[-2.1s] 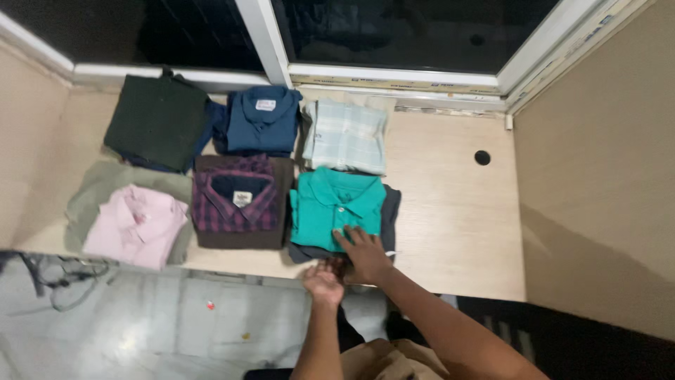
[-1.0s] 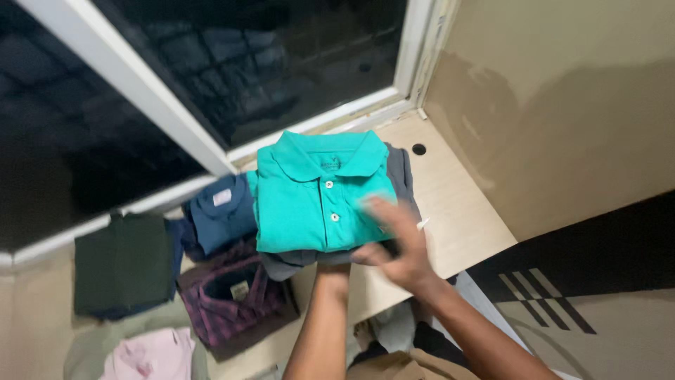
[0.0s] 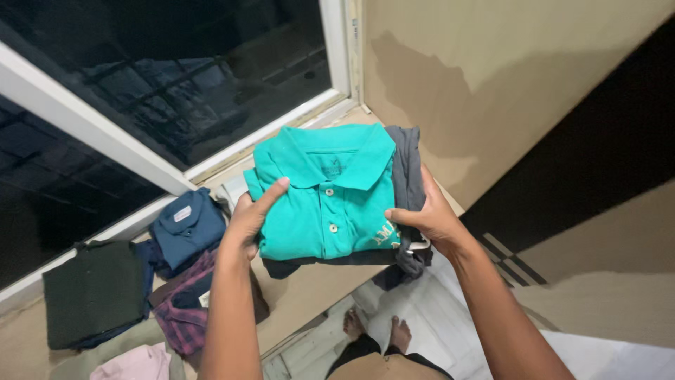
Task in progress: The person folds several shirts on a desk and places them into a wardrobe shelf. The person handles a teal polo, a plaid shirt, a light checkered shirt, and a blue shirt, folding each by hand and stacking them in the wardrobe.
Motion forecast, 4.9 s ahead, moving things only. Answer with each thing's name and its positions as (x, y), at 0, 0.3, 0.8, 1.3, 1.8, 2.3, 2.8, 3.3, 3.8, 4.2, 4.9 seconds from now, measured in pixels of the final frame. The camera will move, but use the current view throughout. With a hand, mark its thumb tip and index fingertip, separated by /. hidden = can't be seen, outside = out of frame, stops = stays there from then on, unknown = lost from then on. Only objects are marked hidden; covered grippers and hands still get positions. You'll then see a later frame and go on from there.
folded teal polo on dark grey garment: (335, 198) (380, 204) (544, 231) outside outside outside outside outside outside outside outside
left hand: (278, 183)/(286, 183) (344, 193)/(300, 161) (485, 219)/(489, 169) outside outside outside outside outside outside outside outside
right hand: (387, 214)/(404, 153) (413, 224)/(458, 158) (552, 263)/(638, 221) outside outside outside outside outside outside outside outside

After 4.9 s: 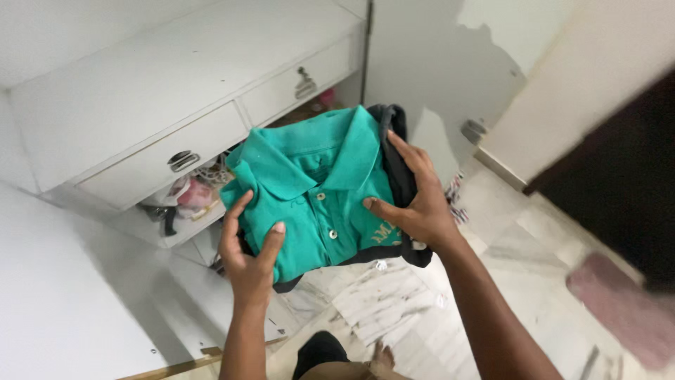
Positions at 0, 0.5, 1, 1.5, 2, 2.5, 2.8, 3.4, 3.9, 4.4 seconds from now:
folded teal polo on dark grey garment: (322, 195) (241, 101) outside (232, 10) outside outside outside outside outside hidden
left hand: (281, 226)/(254, 194) (209, 135)/(184, 113) (179, 8)/(158, 1) (240, 65)/(203, 48) (241, 39)/(207, 18) (237, 32)/(203, 10) (202, 43)/(179, 37) (103, 112)/(69, 117) (101, 243)/(53, 261) outside
right hand: (369, 205)/(390, 134) (288, 113)/(294, 50) outside (263, 66)/(245, 23) (259, 34)/outside (254, 29)/outside (252, 20)/outside (135, 87)/(129, 62) (117, 214)/(85, 181) outside

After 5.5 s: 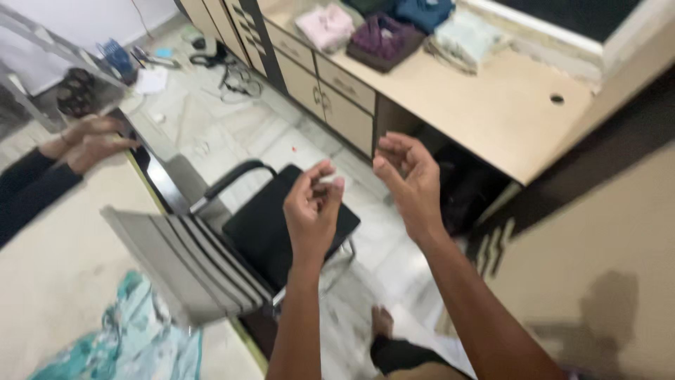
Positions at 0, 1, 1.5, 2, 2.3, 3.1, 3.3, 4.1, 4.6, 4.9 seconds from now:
folded purple plaid shirt on brown garment: (384, 40) (384, 40) (384, 40) (384, 40) (384, 40) (393, 34) (394, 12) outside (410, 0) (395, 25)
left hand: (340, 180)/(329, 164) (384, 6)/(381, 4) outside outside (378, 15)/(366, 15) (381, 18)/(379, 25) (378, 0)/(374, 8) outside outside (348, 10)/(352, 7)
right hand: (378, 162)/(386, 138) (408, 18)/(414, 13) outside outside (392, 14)/(399, 10) (407, 21)/(416, 30) outside outside outside (431, 10)/outside

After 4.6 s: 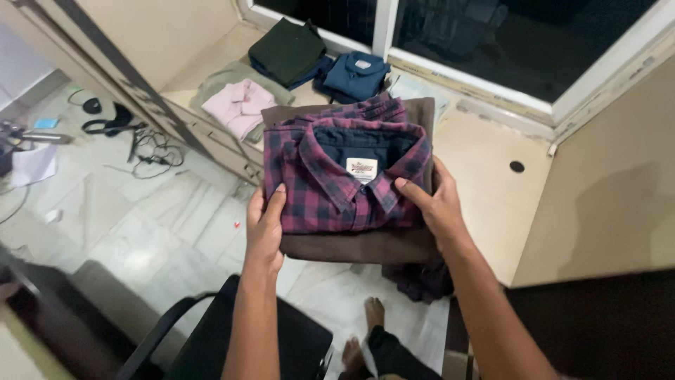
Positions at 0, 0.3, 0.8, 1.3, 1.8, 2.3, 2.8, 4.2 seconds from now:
folded purple plaid shirt on brown garment: (350, 179) (339, 250) outside outside outside hidden hidden hidden
left hand: (281, 187)/(284, 172) (262, 264)/(268, 243) outside outside outside unknown
right hand: (397, 181)/(408, 150) (395, 262)/(415, 213) outside/(477, 374) outside outside unknown

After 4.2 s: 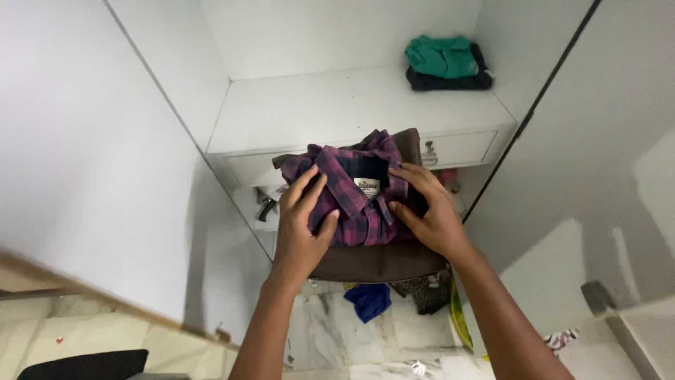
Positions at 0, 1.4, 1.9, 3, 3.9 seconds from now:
folded purple plaid shirt on brown garment: (356, 206) (355, 64) (355, 57) (353, 50) (353, 50)
left hand: (335, 209)/(325, 171) (347, 105)/(342, 75) (348, 92)/(344, 65) (339, 71)/(328, 59) (300, 148)/(289, 140)
right hand: (391, 201)/(392, 164) (369, 111)/(367, 78) (369, 96)/(367, 63) (356, 86)/(355, 59) (331, 143)/(332, 122)

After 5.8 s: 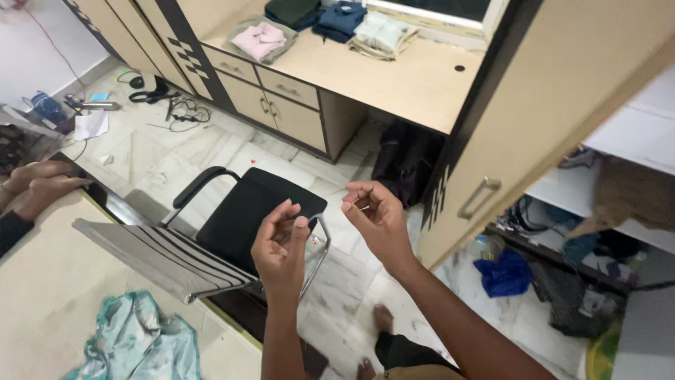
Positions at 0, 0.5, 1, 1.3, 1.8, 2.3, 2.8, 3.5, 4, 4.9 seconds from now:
folded light checkered shirt on cream garment: (383, 35) (383, 35) (383, 35) (383, 35) (383, 35) (383, 35) (383, 35) (383, 35) (396, 41) (398, 24)
left hand: (302, 221)/(290, 202) (286, 125)/(276, 113) (304, 48)/(297, 43) (311, 12)/(307, 11) outside outside outside (384, 34)/(377, 28) (385, 48)/(369, 42) (387, 30)/(377, 29)
right hand: (344, 205)/(346, 188) (316, 98)/(320, 85) (322, 25)/(326, 17) (335, 8)/(340, 0) outside outside outside (409, 41)/(416, 37) (405, 35)/(422, 44) (407, 23)/(421, 22)

